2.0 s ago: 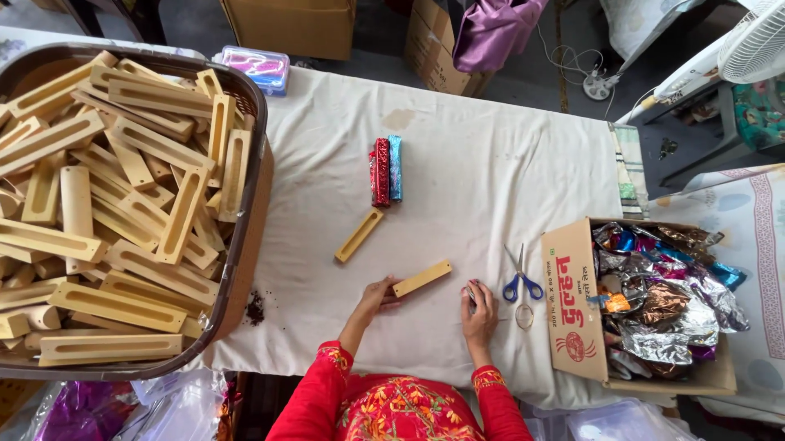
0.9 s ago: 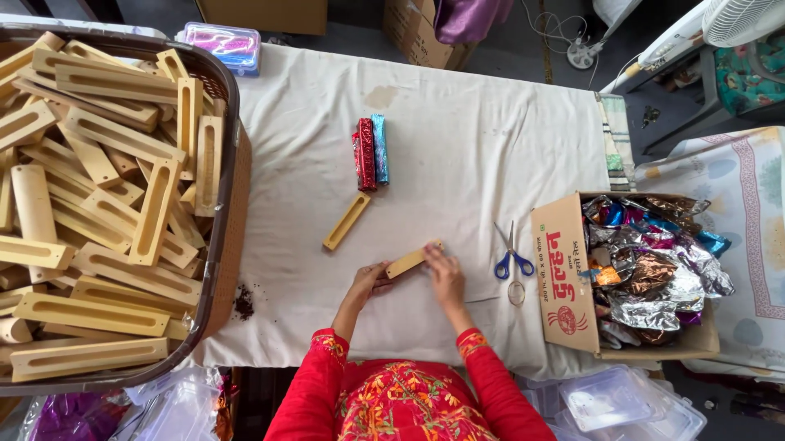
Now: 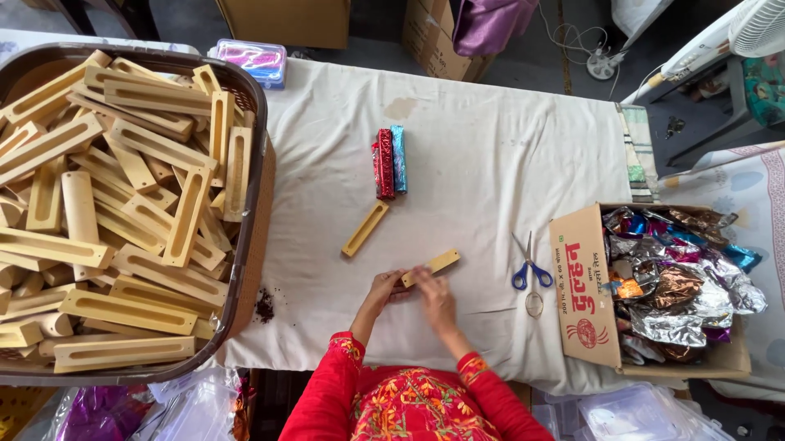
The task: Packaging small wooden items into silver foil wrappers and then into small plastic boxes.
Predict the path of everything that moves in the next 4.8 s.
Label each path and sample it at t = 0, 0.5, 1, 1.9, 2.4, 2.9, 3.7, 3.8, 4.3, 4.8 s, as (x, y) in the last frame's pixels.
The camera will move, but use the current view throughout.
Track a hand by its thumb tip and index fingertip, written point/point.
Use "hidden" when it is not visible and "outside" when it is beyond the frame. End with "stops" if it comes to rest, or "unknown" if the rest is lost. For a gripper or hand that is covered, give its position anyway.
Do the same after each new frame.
stained red and white rag: hidden (442, 260) (447, 260) (400, 293) (433, 281) (464, 271) (461, 270) (461, 269) (455, 265) (463, 267)
left hand: (402, 268)/(410, 272) (401, 269)/(411, 272) (402, 269)/(411, 271) (398, 273)/(409, 274) (403, 272)/(409, 275) (403, 274)/(406, 269) (412, 289)/(411, 276) stops
right hand: (429, 291)/(416, 270) (445, 268)/(437, 250) (449, 257)/(442, 242) (413, 290)/(405, 272) (437, 277)/(434, 261) (471, 266)/(472, 253) (451, 290)/(439, 271) (463, 283)/(455, 263) (456, 276)/(451, 258) (462, 280)/(456, 259)

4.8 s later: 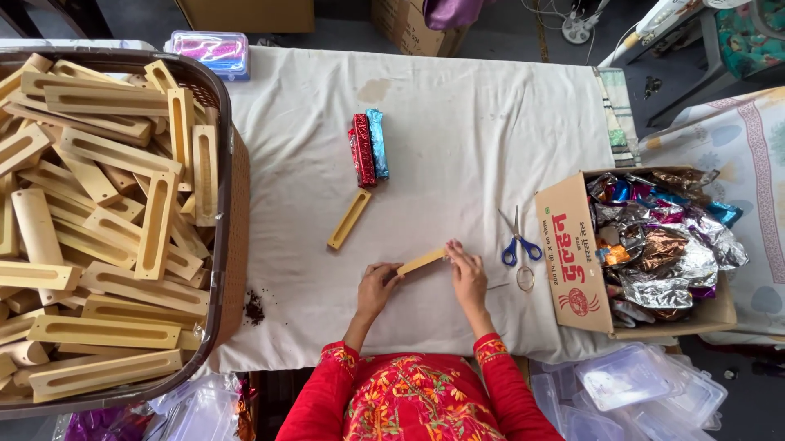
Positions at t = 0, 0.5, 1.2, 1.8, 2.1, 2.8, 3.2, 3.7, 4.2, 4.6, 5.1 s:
stained red and white rag: (451, 251) (444, 253) hidden hidden hidden (402, 269) (421, 263) (444, 255) (428, 266) (435, 266) (446, 262)
right hand: (452, 265)/(444, 244) (445, 270)/(437, 251) (420, 276)/(416, 267) (414, 273)/(411, 263) (434, 261)/(431, 255) (415, 286)/(405, 267) (433, 272)/(423, 255) (447, 264)/(443, 248) (428, 271)/(425, 263) (432, 268)/(431, 260) (446, 265)/(442, 253)

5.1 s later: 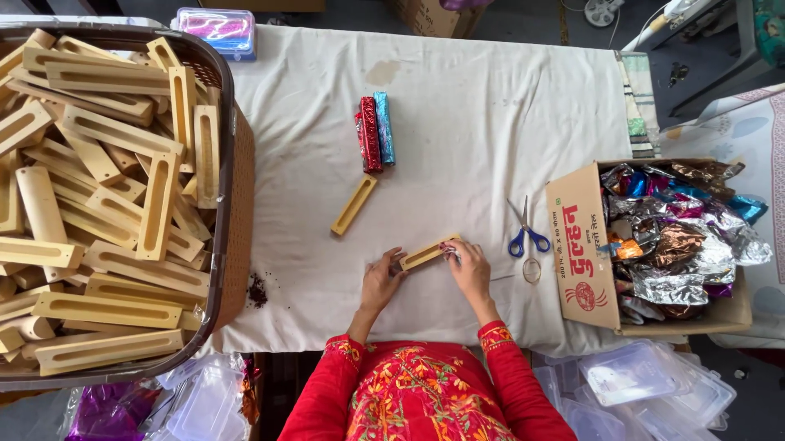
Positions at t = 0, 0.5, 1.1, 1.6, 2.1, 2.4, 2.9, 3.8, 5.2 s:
left hand: (406, 274)/(399, 249) (404, 275)/(398, 251) (406, 277)/(400, 258) (405, 271)/(399, 257) (400, 271)/(396, 261) (391, 265)/(393, 257) (392, 262)/(391, 256) (398, 262)/(397, 259) (405, 266)/(399, 257)
right hand: (448, 254)/(445, 243) (444, 261)/(434, 244) (452, 255)/(450, 239) (455, 254)/(449, 235) (444, 254)/(436, 233) (416, 280)/(392, 261) (424, 282)/(400, 263) (432, 273)/(419, 247) (450, 254)/(444, 232)

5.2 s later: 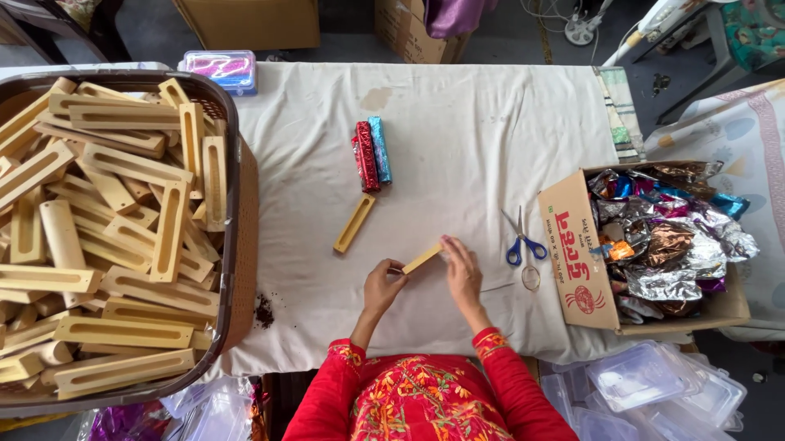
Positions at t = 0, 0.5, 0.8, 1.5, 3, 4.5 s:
right hand: (451, 260)/(443, 240) (446, 249)/(436, 231) (432, 275)/(413, 256) (458, 254)/(450, 232) (451, 273)/(432, 248) (430, 261)/(440, 248)

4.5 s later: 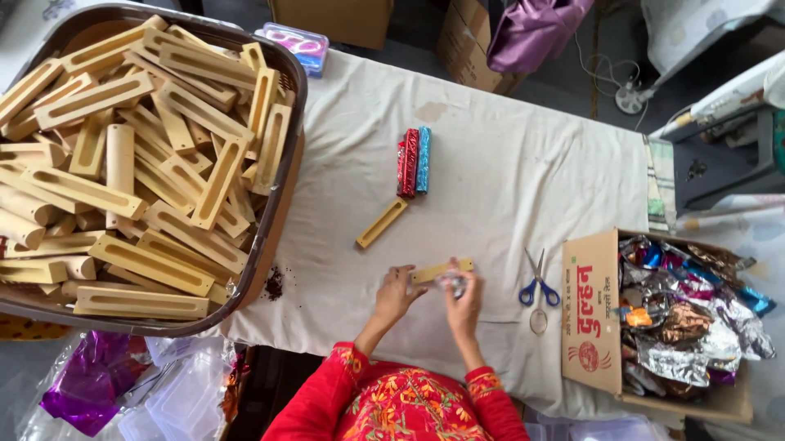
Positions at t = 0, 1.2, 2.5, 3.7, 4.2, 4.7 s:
slotted wooden piece: (440, 271) (451, 270) (482, 269) (444, 279) stops
slotted wooden piece: (381, 223) (381, 223) (438, 276) hidden hidden hidden
stained red and white rag: (451, 284) (373, 229) (327, 206) stops
left hand: (423, 289)/(411, 266) (378, 231)/(370, 226) (406, 282)/(411, 245) (413, 285)/(414, 262) (443, 281)/(444, 276) outside
right hand: (447, 282)/(460, 272) (438, 286)/(453, 258) (477, 282)/(491, 271) (461, 292)/(463, 274) stops

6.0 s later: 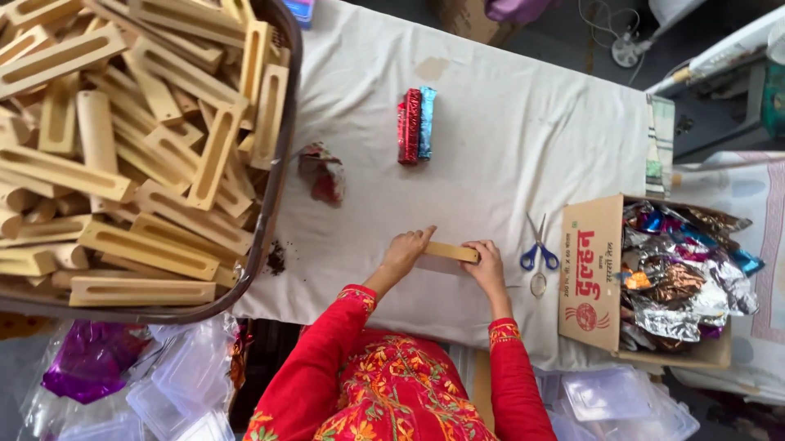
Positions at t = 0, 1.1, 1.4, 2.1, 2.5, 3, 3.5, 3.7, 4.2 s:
copper and silver foil wrapper: (678, 287) (678, 287) (678, 287) (678, 287) (678, 287) (664, 269) (728, 294) (607, 296) (507, 290)
left hand: (414, 246)/(431, 222) (388, 300)/(388, 262) (385, 323)/(391, 283) (390, 315)/(385, 278) (420, 278)/(379, 246) (408, 272)/(371, 243) (396, 266)/(359, 244) (447, 259)/(435, 236) (534, 270)/(511, 228)
right hand: (459, 260)/(465, 243) (458, 265)/(471, 228) (455, 281)/(505, 254) (478, 309)/(488, 299) (721, 316)/(722, 316) (673, 269)/(682, 271) (761, 305)/(772, 318) (670, 293)/(678, 292) (542, 261)/(535, 250)

